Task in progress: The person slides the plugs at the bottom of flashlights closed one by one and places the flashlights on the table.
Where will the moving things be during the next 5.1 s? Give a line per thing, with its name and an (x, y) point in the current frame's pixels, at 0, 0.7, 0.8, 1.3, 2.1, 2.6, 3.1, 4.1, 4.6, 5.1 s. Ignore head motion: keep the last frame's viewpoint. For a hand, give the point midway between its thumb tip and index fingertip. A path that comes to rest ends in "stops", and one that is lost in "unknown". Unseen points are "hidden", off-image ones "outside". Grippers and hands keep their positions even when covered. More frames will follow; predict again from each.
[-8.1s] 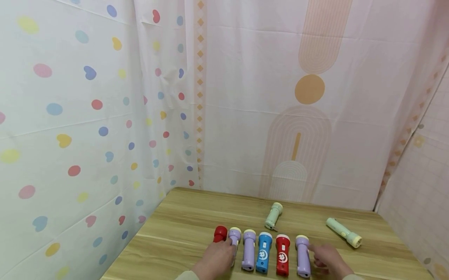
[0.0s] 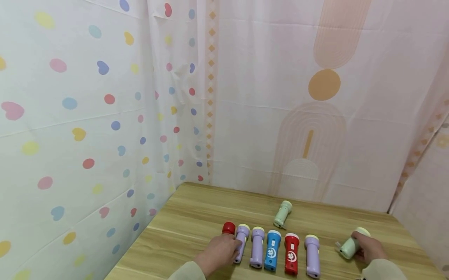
pale green flashlight with yellow rim: (354, 243) (352, 240) (350, 239) (346, 236) (331, 227) (323, 228) (317, 228) (304, 226) (294, 228) (288, 231)
left hand: (228, 249) (231, 246) (231, 246) (232, 246) (235, 245) (237, 245) (237, 245) (242, 241) (248, 240) (253, 239)
right hand: (342, 240) (337, 236) (336, 236) (332, 230) (315, 222) (307, 221) (304, 223) (291, 220) (281, 222) (276, 223)

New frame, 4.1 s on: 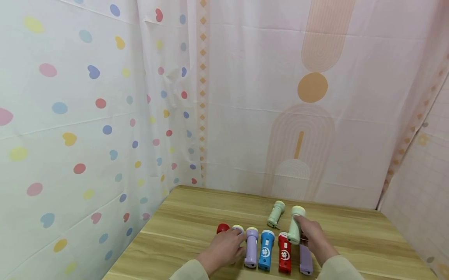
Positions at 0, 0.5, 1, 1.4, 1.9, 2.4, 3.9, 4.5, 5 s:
pale green flashlight with yellow rim: (296, 225) (287, 227) (282, 230) (278, 232) (275, 234) (273, 236) stops
left hand: (236, 242) (242, 241) (247, 239) (251, 240) (255, 242) (256, 244) stops
right hand: (284, 219) (274, 221) (270, 223) (265, 225) (262, 226) (260, 228) stops

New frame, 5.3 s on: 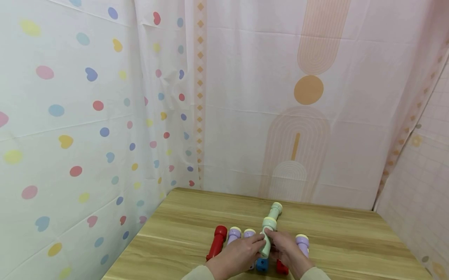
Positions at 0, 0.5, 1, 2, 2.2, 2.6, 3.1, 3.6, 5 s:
pale green flashlight with yellow rim: (267, 237) (266, 238) (266, 239) (271, 239) (272, 239) (274, 239) (276, 238) (280, 238) (303, 236)
left hand: (253, 248) (253, 250) (254, 253) (252, 253) (250, 254) (248, 250) (242, 247) (237, 250) (234, 257)
right hand: (254, 230) (253, 231) (252, 232) (258, 232) (259, 232) (262, 232) (264, 232) (267, 232) (288, 230)

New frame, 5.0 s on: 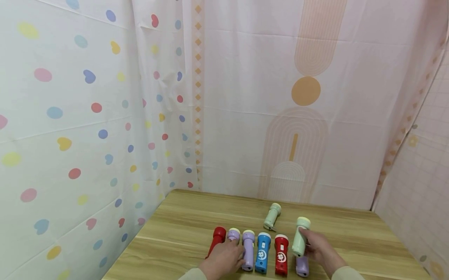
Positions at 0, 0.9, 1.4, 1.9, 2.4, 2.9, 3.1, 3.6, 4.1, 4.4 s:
pale green flashlight with yellow rim: (301, 236) (319, 239) (322, 243) (322, 248) (323, 252) stops
right hand: (286, 230) (306, 234) (310, 239) unknown

